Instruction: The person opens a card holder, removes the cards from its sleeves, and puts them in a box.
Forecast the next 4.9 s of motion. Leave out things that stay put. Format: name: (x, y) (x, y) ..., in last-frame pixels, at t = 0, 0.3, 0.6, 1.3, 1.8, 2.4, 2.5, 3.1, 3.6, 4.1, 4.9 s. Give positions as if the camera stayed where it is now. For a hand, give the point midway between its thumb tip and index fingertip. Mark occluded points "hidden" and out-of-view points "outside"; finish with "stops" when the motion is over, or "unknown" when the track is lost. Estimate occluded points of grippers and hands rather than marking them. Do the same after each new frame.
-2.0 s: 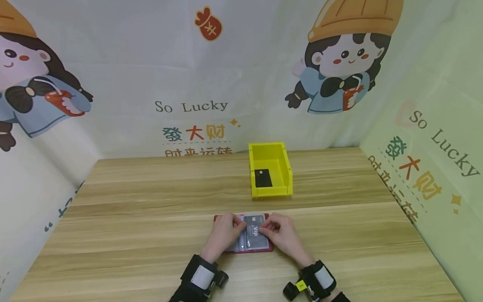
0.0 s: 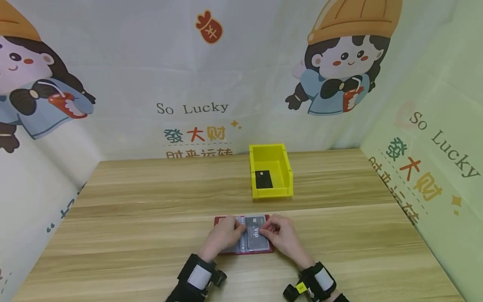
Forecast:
black VIP card: (257, 233) (257, 233) (256, 233) (257, 233) (256, 233) (257, 232) (257, 232) (257, 232) (254, 232) (241, 232) (239, 231)
left hand: (238, 227) (238, 228) (237, 228) (240, 221) (240, 217) (241, 220) (239, 224) (236, 227) (236, 224) (225, 225) (222, 224)

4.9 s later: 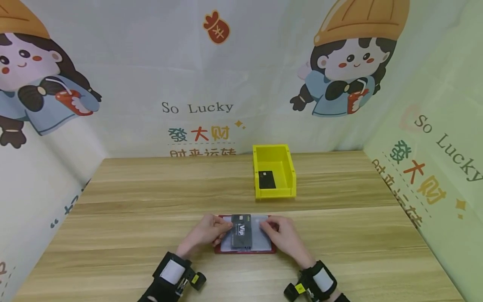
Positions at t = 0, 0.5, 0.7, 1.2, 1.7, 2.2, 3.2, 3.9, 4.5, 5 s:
black VIP card: (241, 231) (253, 227) (259, 227) (269, 210) (274, 185) (272, 174) (269, 177) stops
left hand: (226, 224) (237, 221) (239, 217) (245, 223) stops
right hand: (253, 220) (250, 223) (255, 222) (266, 208) (270, 185) (268, 174) (260, 176) stops

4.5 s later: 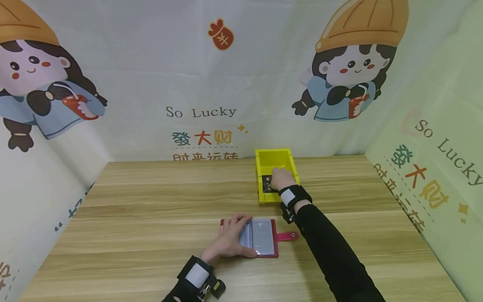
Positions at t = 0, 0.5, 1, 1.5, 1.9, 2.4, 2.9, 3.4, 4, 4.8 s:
left hand: (248, 228) (248, 228) (249, 227) (248, 228) (248, 228) (248, 227) (247, 227) (240, 221) (238, 219) (227, 221)
right hand: (265, 179) (265, 177) (260, 207) (255, 218) (256, 218) (258, 217) (260, 227) (259, 223) (248, 225) (247, 227)

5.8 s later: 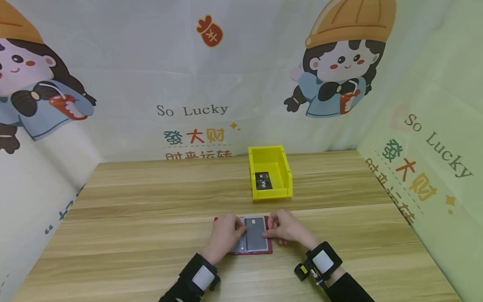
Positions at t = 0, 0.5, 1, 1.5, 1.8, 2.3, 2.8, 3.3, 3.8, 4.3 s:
plain black chip card: (256, 234) (256, 234) (255, 234) (256, 234) (255, 233) (254, 233) (249, 233) (242, 233) (235, 233) (242, 229)
left hand: (239, 223) (239, 225) (239, 225) (238, 226) (238, 227) (237, 227) (234, 227) (229, 227) (223, 226) (228, 223)
right hand: (260, 227) (259, 228) (259, 228) (258, 228) (259, 228) (258, 228) (259, 228) (259, 229) (258, 229) (248, 226)

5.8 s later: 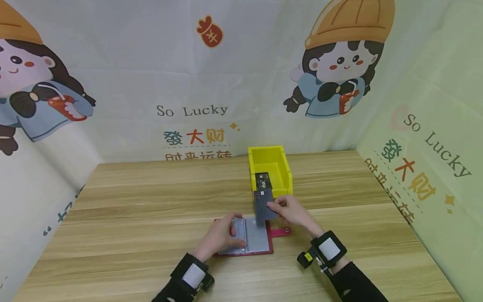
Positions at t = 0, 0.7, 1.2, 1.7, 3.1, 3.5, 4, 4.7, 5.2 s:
plain black chip card: (265, 206) (269, 182) (267, 174) (264, 176) (262, 182) stops
right hand: (264, 205) (267, 184) (265, 176) (261, 177) (260, 178) (258, 177) (256, 183) (249, 212) (248, 217)

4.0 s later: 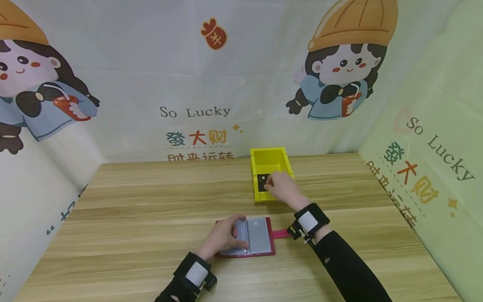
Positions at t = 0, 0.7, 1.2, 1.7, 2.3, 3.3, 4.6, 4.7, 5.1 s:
left hand: (241, 225) (241, 225) (241, 225) (241, 225) (241, 225) (238, 224) (223, 220) stops
right hand: (258, 184) (251, 214) (250, 218) (252, 219) (255, 219) (256, 225) (238, 231) (237, 229) (250, 227)

